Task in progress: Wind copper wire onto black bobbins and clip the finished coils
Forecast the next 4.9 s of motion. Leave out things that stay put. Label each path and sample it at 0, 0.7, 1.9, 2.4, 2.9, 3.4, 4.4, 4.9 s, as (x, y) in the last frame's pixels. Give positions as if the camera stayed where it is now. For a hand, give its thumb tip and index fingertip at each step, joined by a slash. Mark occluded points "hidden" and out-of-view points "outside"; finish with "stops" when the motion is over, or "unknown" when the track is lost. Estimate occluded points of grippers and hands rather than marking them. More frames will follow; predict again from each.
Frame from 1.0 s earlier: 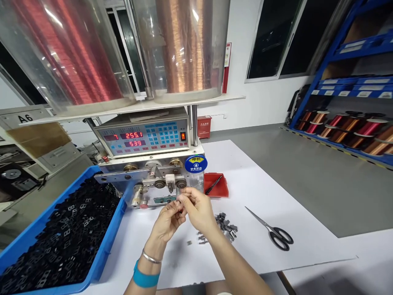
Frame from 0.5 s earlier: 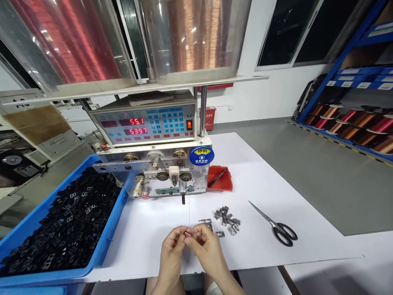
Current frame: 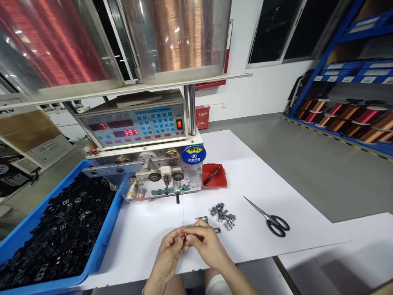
small bobbin wound with red wire: (184, 237) (186, 242) (181, 241) (192, 230) (192, 230) (195, 229) (190, 238) (187, 241)
black-handled scissors: (270, 219) (270, 219) (270, 219) (270, 219) (270, 219) (270, 219) (271, 219) (240, 229)
left hand: (184, 236)/(188, 229) (183, 244)/(184, 234) (184, 243)/(185, 238) (189, 225)/(190, 229) (187, 225)/(188, 222) (194, 224)/(195, 228) (194, 225)/(193, 235) (192, 228)/(189, 241)
right hand: (189, 233)/(183, 231) (195, 243)/(189, 239) (181, 249)/(185, 238) (187, 236)/(189, 232) (189, 238)/(192, 228) (194, 236)/(194, 228) (277, 226)/(268, 219) (248, 234)/(236, 221)

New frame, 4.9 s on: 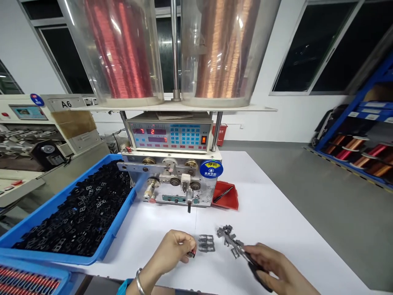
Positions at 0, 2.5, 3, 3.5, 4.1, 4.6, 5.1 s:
small bobbin wound with red wire: (192, 252) (157, 237) stops
black-handled scissors: (247, 258) hidden (275, 252) stops
empty black bobbin: hidden hidden (177, 258) (178, 253) (190, 209) stops

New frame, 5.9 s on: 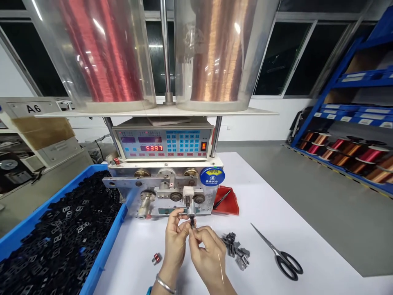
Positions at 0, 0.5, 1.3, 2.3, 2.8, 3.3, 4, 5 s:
left hand: (190, 222)/(180, 211) (183, 222)/(175, 210) (191, 225)/(184, 219) (186, 218)/(181, 222) (186, 214)/(179, 220) (186, 209)/(175, 218) (183, 210)/(174, 217) (183, 208)/(176, 210)
right hand: (195, 229)/(194, 244) (207, 229)/(207, 231) (194, 219)/(196, 232) (194, 221)/(189, 205) stops

